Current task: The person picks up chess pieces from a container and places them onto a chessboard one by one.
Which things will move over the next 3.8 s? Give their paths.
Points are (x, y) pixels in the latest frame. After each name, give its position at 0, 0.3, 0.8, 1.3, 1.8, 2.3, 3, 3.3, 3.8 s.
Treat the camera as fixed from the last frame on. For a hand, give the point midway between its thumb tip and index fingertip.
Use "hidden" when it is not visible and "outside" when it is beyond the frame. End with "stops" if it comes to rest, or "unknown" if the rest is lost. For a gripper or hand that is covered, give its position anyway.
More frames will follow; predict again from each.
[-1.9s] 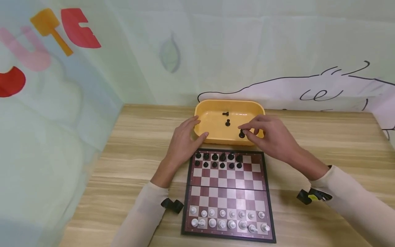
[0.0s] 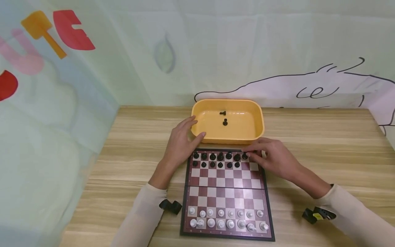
right hand: (238, 153) (238, 155) (237, 157) (237, 157) (237, 156) (237, 150) (235, 131) (231, 122) (222, 114)

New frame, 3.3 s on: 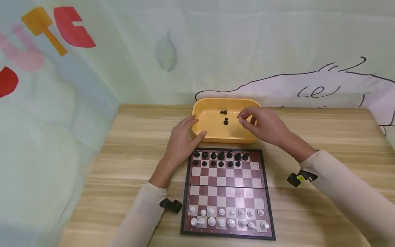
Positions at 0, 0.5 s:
right hand: (232, 121) (223, 113)

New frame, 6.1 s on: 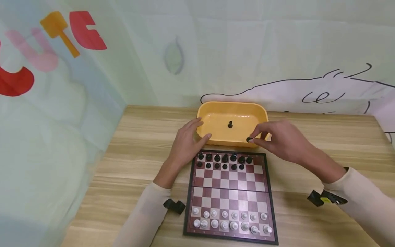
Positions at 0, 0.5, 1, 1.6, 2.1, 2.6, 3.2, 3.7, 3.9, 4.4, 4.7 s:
black chess pawn: (249, 139) (253, 152) (251, 163) (250, 167) stops
right hand: (243, 141) (248, 153) (245, 164) (244, 168) (243, 168) (243, 168) (243, 168) (244, 167) (246, 164) (238, 144) (234, 135)

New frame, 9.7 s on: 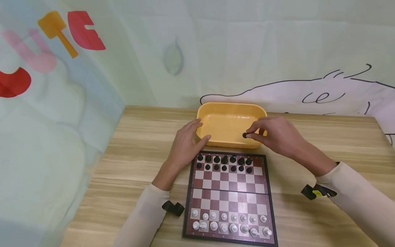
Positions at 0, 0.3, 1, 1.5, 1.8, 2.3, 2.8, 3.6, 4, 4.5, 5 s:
black chess piece: hidden (247, 138) (253, 146) (256, 152) (256, 157) (255, 161) stops

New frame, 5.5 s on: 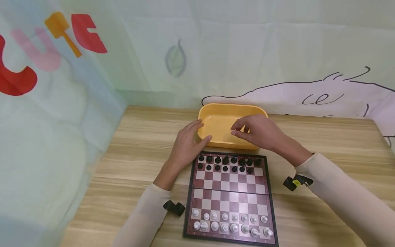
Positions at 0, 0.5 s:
right hand: (224, 133) (213, 135)

